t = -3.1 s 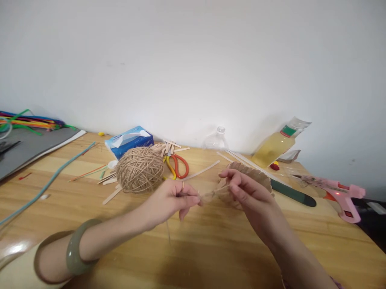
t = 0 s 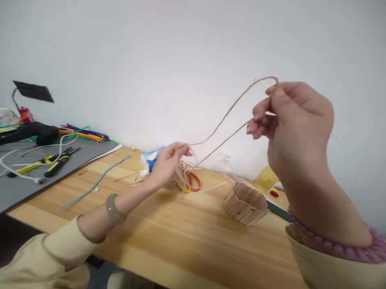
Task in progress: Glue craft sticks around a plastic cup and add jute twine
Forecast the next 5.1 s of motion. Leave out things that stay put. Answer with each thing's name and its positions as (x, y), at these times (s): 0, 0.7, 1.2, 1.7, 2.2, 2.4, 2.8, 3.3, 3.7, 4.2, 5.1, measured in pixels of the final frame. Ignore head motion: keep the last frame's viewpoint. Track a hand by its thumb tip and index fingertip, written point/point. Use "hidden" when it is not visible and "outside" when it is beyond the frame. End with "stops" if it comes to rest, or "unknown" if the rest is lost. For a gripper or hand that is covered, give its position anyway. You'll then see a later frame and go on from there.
jute twine strand: (229, 111) (210, 179) (200, 187) (202, 184) (212, 182) (210, 184) (214, 183) (219, 180) (224, 182) (215, 186) (215, 181)
left hand: (184, 144)/(186, 148) (212, 174)/(214, 178) (211, 163)/(212, 167) (214, 176)/(211, 176) (216, 186)/(209, 182) (211, 183)/(208, 187) (214, 183)/(215, 189) (218, 183)/(213, 186) (220, 186)/(213, 189) (220, 186)/(221, 188) (217, 181)/(215, 187)
right hand: (269, 92)/(266, 98) (226, 168)/(216, 166) unknown

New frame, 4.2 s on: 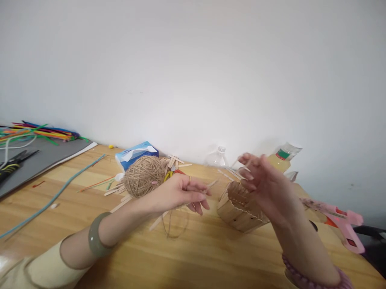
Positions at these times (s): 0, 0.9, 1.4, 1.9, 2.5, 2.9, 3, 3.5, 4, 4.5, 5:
jute twine strand: (202, 197) (201, 191) (201, 193) (199, 194) (202, 193) (214, 188) (216, 190) (206, 185) (207, 192) (207, 191) (188, 191)
left hand: (209, 198)/(210, 199) (204, 191)/(202, 199) (202, 195)/(197, 200) (201, 196)/(200, 200) (201, 194)/(201, 186) (203, 201)/(209, 190) (203, 202)/(209, 194) (204, 199)/(204, 192) (207, 196)/(201, 200) (210, 196)/(203, 198) (201, 178)/(204, 184)
right hand: (250, 158)/(243, 162) (212, 189)/(203, 173) (207, 193)/(206, 195) (201, 200)/(195, 193) (205, 184)/(207, 194) (254, 160)/(262, 170) (257, 160)/(267, 172) (254, 155)/(235, 166) (213, 175)/(217, 199) (230, 169)/(214, 179) (219, 180)/(200, 178)

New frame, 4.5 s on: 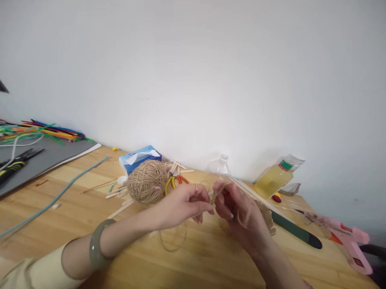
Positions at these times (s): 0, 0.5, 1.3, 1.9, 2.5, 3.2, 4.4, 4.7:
jute twine strand: (211, 199) (191, 198) (176, 177) (205, 196) (205, 195) (215, 197) (204, 195) (203, 197)
left hand: (213, 204)/(207, 206) (206, 186)/(208, 192) (188, 161)/(187, 165) (207, 197)/(201, 205) (209, 202)/(201, 194) (210, 212)/(215, 202) (208, 199)/(213, 191) (208, 199)/(215, 200)
right hand: (235, 179)/(218, 188) (223, 188)/(203, 185) (193, 207)/(191, 216) (216, 194)/(211, 198) (212, 197)/(203, 195) (253, 174)/(261, 182) (201, 200)/(202, 212) (202, 202)/(198, 211)

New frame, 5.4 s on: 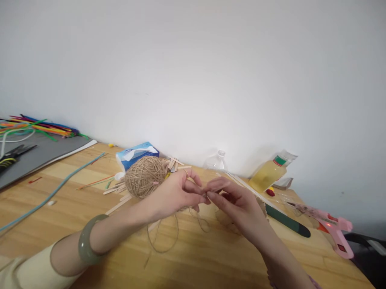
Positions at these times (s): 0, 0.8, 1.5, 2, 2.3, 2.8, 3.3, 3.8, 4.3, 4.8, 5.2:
jute twine strand: (204, 195) (206, 193) (206, 191) (199, 192) (198, 193) (202, 189) (202, 194) (203, 190) (197, 202) (198, 192) (199, 189)
left hand: (209, 199)/(201, 188) (205, 193)/(200, 200) (205, 189)/(205, 197) (207, 186)/(211, 186) (206, 190)/(208, 191) (204, 190)/(202, 186) (204, 196)/(204, 200) (204, 190)/(197, 195) (206, 194)/(198, 199) (204, 187)/(208, 191) (205, 181)/(201, 188)
right hand: (209, 193)/(204, 193) (211, 193)/(209, 196) (214, 189)/(212, 188) (208, 187)/(202, 189) (220, 195)/(213, 190) (215, 189)/(206, 188) (207, 194)/(204, 195) (238, 170)/(240, 184) (259, 162)/(268, 182) (215, 192)/(209, 182) (203, 191)/(200, 204)

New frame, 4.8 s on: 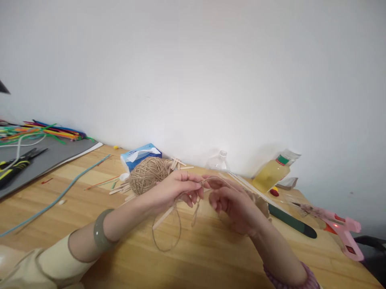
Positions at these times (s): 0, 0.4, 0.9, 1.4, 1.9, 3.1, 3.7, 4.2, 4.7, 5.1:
jute twine strand: (199, 191) (200, 188) (188, 180) (206, 190) (204, 193) (207, 192) (210, 190) (189, 180) (187, 189) (185, 196)
left hand: (204, 186)/(209, 190) (205, 180)/(202, 187) (195, 166)/(192, 170) (207, 190)/(209, 191) (202, 193)/(199, 192) (207, 196)/(200, 200) (209, 197)/(208, 193) (195, 165)/(194, 170) (199, 171)/(197, 181) (200, 173)/(197, 181)
right hand: (216, 191)/(210, 182) (204, 190)/(202, 203) (203, 209)/(199, 217) (214, 186)/(210, 186) (218, 190)/(220, 189) (250, 166)/(257, 173) (253, 164)/(241, 162) (202, 195)/(192, 198) (198, 197)/(193, 177) (200, 212)/(192, 218)

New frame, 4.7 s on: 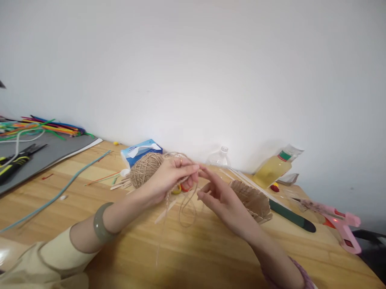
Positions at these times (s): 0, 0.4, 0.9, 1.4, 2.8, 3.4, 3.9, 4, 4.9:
jute twine strand: (188, 185) (187, 191) (200, 189) (207, 188) (204, 186) (207, 185) (216, 191) (217, 191) (207, 181)
left hand: (201, 167)/(199, 177) (201, 169)/(199, 177) (202, 191)/(208, 198) (206, 193)/(212, 189) (206, 186)/(205, 188) (207, 189)/(204, 190) (215, 200)/(205, 200) (217, 201)/(206, 199) (209, 180)/(209, 186)
right hand: (200, 192)/(194, 173) (201, 208)/(193, 214) (211, 189)/(202, 184) (217, 181)/(216, 186) (211, 185)/(207, 184) (215, 180)/(212, 183) (250, 164)/(252, 166) (251, 163)/(253, 166) (201, 194)/(197, 203)

